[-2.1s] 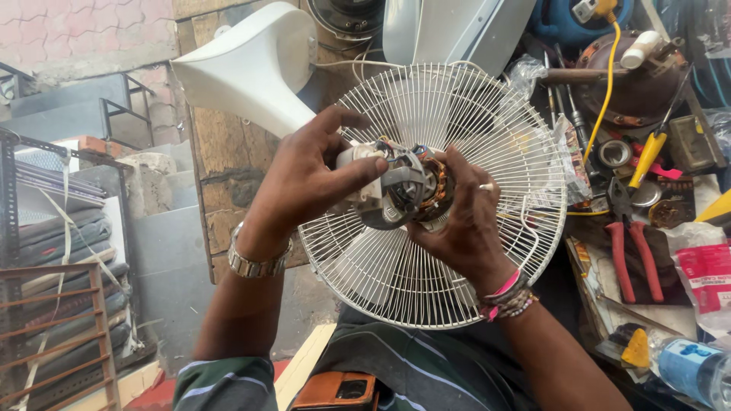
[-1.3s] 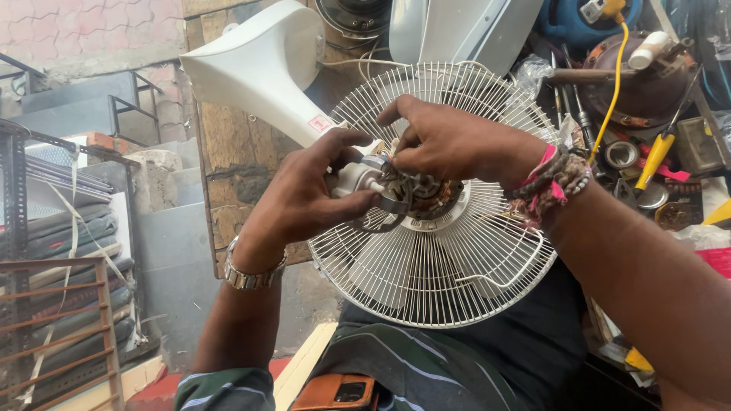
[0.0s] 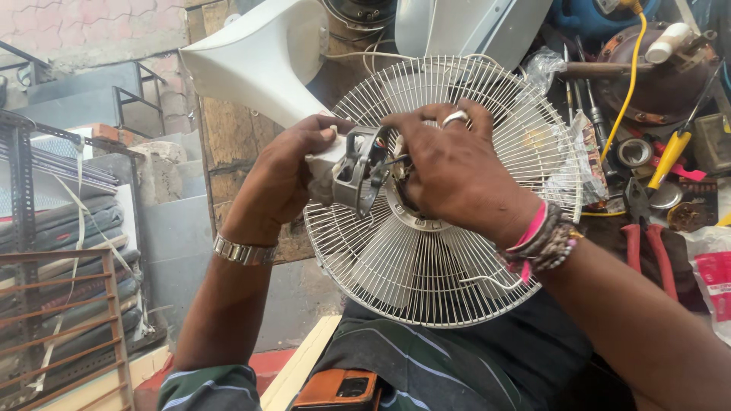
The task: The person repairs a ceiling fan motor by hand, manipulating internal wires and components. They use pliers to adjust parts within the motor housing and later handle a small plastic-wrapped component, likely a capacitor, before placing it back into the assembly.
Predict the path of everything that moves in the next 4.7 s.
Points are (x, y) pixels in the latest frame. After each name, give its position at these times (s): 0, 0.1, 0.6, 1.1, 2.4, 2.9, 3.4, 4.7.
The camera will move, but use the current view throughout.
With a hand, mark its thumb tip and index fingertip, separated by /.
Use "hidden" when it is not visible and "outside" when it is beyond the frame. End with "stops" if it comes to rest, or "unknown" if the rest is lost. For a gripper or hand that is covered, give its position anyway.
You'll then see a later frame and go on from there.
metal motor cover with white gearbox: (346, 169) (349, 166) (381, 172) (383, 173) (422, 178) (425, 170) (440, 170) (431, 170)
left hand: (323, 130)/(350, 127) (326, 127)/(351, 125) (356, 154)/(378, 137) (357, 158)/(384, 143) (414, 159)/(404, 122) (421, 129)/(416, 132) (417, 128)/(414, 143) (441, 102)/(435, 117)
right hand: (408, 182)/(391, 117) (406, 166)/(399, 117) (411, 152)/(421, 142) (407, 155)/(420, 140) (423, 143)/(446, 140) (443, 197)/(497, 108) (428, 218)/(467, 108) (430, 242)/(478, 126)

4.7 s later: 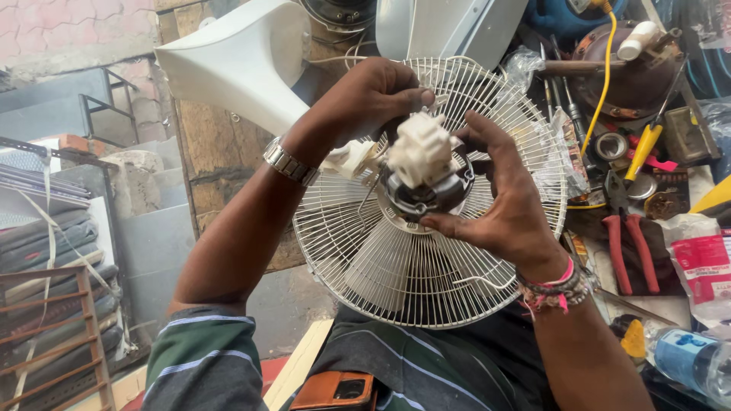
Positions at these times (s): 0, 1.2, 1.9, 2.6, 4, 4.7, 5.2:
metal motor cover with white gearbox: (423, 162) (406, 160) (403, 162) (410, 161) (412, 172) (411, 161) (409, 161)
left hand: (430, 95)/(424, 111) (409, 193)/(382, 127) (402, 201)/(384, 129) (404, 197)/(389, 126) (409, 208)/(394, 136) (401, 195)/(396, 128) (398, 193)/(394, 128)
right hand: (424, 233)/(467, 117) (460, 184)/(478, 138) (443, 126)/(437, 113) (432, 231)/(472, 124) (412, 222)/(470, 153) (442, 214)/(461, 141) (463, 163)/(461, 155)

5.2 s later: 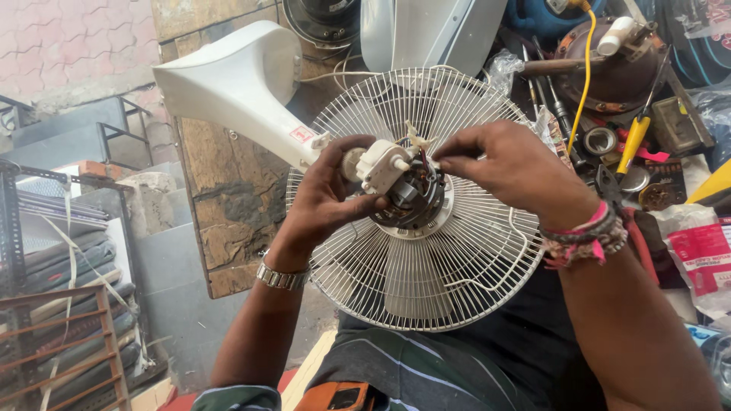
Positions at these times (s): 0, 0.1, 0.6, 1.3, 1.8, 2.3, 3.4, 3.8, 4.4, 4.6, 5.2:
metal motor cover with white gearbox: (391, 174) (391, 172) (393, 174) (406, 180) (413, 186) (416, 192) (415, 174) (419, 178) stops
white fan with wire grille and stand: (416, 200) (416, 199) (421, 197) (424, 200) (431, 198) (434, 195) (444, 188) (446, 187) (445, 193) stops
left hand: (380, 207)/(375, 142) (379, 206)/(374, 142) (393, 212)/(374, 141) (412, 215)/(383, 147) (410, 223)/(387, 152) (414, 225)/(396, 154) (415, 207)/(397, 140) (419, 214)/(401, 141) (425, 222)/(405, 140) (444, 213)/(411, 138) (445, 212)/(413, 150)
right hand: (446, 171)/(444, 163) (450, 176)/(443, 160) (452, 178)/(466, 146) (456, 192)/(452, 160) (462, 195)/(457, 171) (462, 197)/(456, 174) (466, 198)/(455, 171) (467, 199)/(455, 171) (466, 159)/(467, 131) (446, 152)/(443, 115) (434, 157)/(444, 116)

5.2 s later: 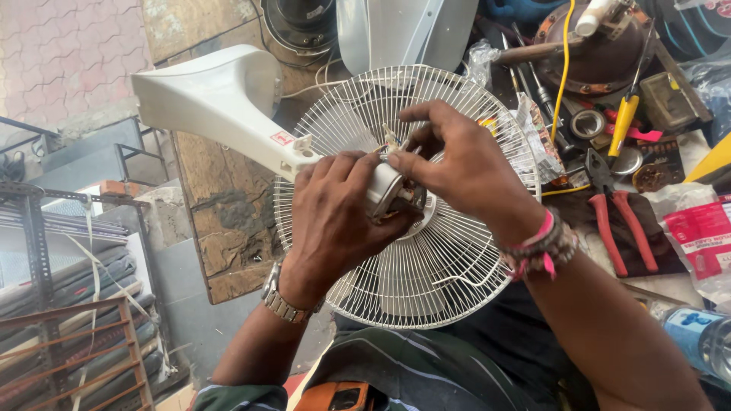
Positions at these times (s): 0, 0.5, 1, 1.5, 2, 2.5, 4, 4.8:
left hand: (412, 216)/(376, 157) (413, 215)/(377, 170) (413, 214)/(374, 184) (378, 222)/(359, 152) (391, 202)/(380, 144) (392, 202)/(376, 136) (401, 202)/(340, 138) (364, 209)/(341, 159)
right hand: (396, 163)/(405, 121) (428, 130)/(437, 106) (425, 216)/(449, 139) (364, 231)/(423, 146) (368, 229)/(402, 146) (374, 230)/(414, 138) (382, 228)/(416, 122) (367, 234)/(394, 141)

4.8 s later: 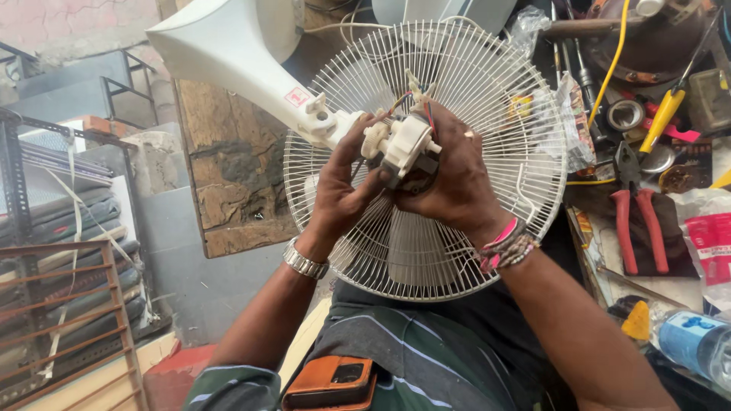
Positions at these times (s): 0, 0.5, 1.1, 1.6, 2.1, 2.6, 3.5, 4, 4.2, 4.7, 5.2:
metal motor cover with white gearbox: (408, 148) (410, 150) (416, 148) (416, 148) (416, 148) (416, 148) (423, 147) (425, 145) (428, 143) (422, 145) (421, 145)
white fan with wire grille and stand: (423, 162) (422, 168) (429, 165) (429, 165) (429, 165) (429, 165) (439, 161) (443, 160) (446, 160) (440, 162) (439, 159)
left hand: (388, 174)/(368, 118) (387, 167)/(369, 116) (393, 178)/(360, 138) (374, 169)/(343, 130) (342, 192)/(328, 177) (393, 192)/(352, 127) (442, 158)/(411, 65) (447, 178)/(408, 63) (448, 177)/(412, 61) (441, 179)/(407, 62) (442, 179)/(402, 61)
right hand: (387, 201)/(432, 102) (389, 200)/(438, 100) (515, 230)/(538, 206) (536, 249)/(565, 229) (552, 238)/(584, 220) (532, 257)/(553, 245) (684, 223)/(715, 214) outside (652, 187)/(663, 178) (582, 163)/(567, 150) (565, 100)/(564, 74)

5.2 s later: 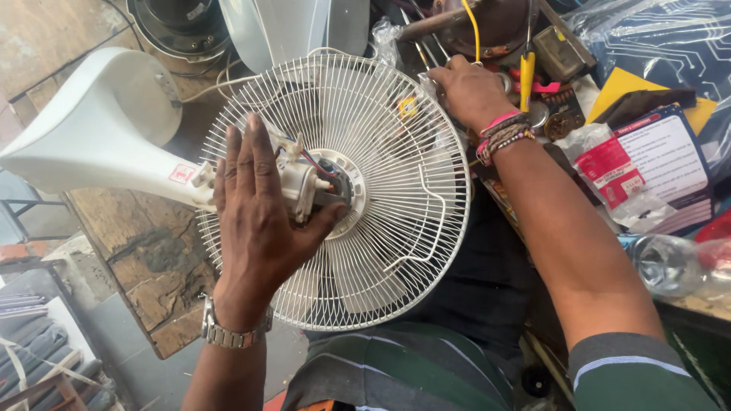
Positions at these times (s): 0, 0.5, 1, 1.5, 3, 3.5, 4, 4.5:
crumpled clear plastic wrapper: (386, 41) (387, 37) outside (493, 3) (438, 257) (446, 269) (442, 277) (439, 275)
off-white cloth strip: hidden hidden (413, 53) (536, 83) (587, 254) (571, 245) hidden hidden
left hand: (341, 211)/(250, 123) (342, 209)/(249, 122) (341, 211)/(247, 127) (340, 208)/(248, 125) (402, 259)/(399, 249) (409, 263)/(409, 254) (408, 275)/(410, 262) (406, 273)/(406, 263)
right hand: (442, 93)/(433, 72) (392, 35)/(405, 27) outside outside (596, 233)/(604, 225) (560, 253)/(575, 240) (667, 376)/(712, 372) outside

